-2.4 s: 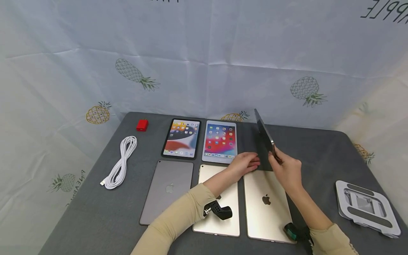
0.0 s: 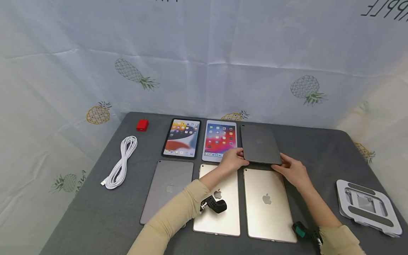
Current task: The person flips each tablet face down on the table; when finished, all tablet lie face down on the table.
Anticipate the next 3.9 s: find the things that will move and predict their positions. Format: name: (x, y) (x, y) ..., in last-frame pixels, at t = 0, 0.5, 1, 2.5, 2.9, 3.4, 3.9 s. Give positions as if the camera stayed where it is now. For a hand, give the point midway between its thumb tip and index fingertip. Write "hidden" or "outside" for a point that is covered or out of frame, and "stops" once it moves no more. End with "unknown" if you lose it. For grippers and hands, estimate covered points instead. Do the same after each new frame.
left hand: (250, 160) (245, 159) (247, 161) (228, 149) (214, 147) (206, 148) (200, 147)
right hand: (279, 161) (279, 163) (278, 163) (262, 154) (248, 155) (239, 158) unknown

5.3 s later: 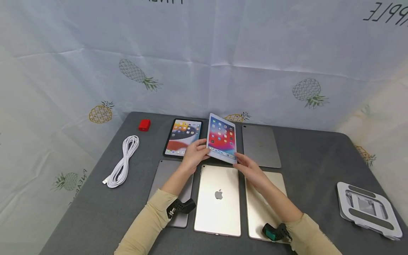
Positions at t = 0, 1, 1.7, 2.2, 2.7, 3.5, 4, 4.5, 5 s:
small gold tablet with white bezel: (222, 138) (230, 132) (238, 136) (231, 140) (228, 141) (223, 141) stops
left hand: (209, 145) (221, 144) (227, 156) (217, 152) (212, 151) (208, 159) (205, 161) (205, 162) (196, 151)
right hand: (235, 159) (232, 144) (248, 144) (241, 155) (244, 154) (238, 157) (238, 158) (237, 159) (225, 157)

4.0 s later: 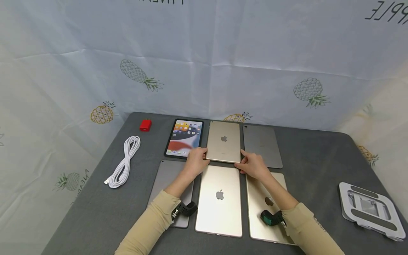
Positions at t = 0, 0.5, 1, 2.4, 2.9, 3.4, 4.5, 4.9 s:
small dark gray tablet with black bezel: (184, 138) (184, 138) (184, 138) (185, 139) (185, 139) (184, 139) (179, 134) (181, 130)
left hand: (206, 161) (206, 162) (197, 151) (164, 148) (165, 148) (163, 147) (160, 138) (163, 133)
right hand: (239, 158) (238, 159) (226, 157) (198, 156) (197, 156) (197, 155) (192, 153) (186, 156)

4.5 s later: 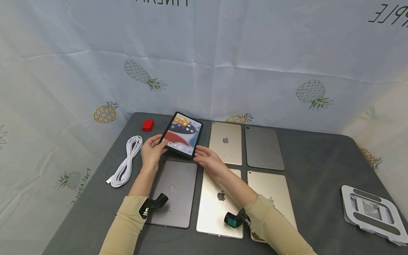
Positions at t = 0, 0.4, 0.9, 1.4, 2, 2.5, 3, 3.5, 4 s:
small dark gray tablet with black bezel: (182, 134) (183, 130) (190, 130) (198, 131) (199, 135) (200, 135) (193, 137) (189, 138) (189, 138)
left hand: (162, 138) (166, 133) (178, 136) (192, 143) (187, 147) (182, 148) (173, 146) (170, 146) (170, 151)
right hand: (194, 153) (188, 157) (189, 144) (195, 134) (198, 138) (204, 139) (202, 146) (202, 149) (200, 151)

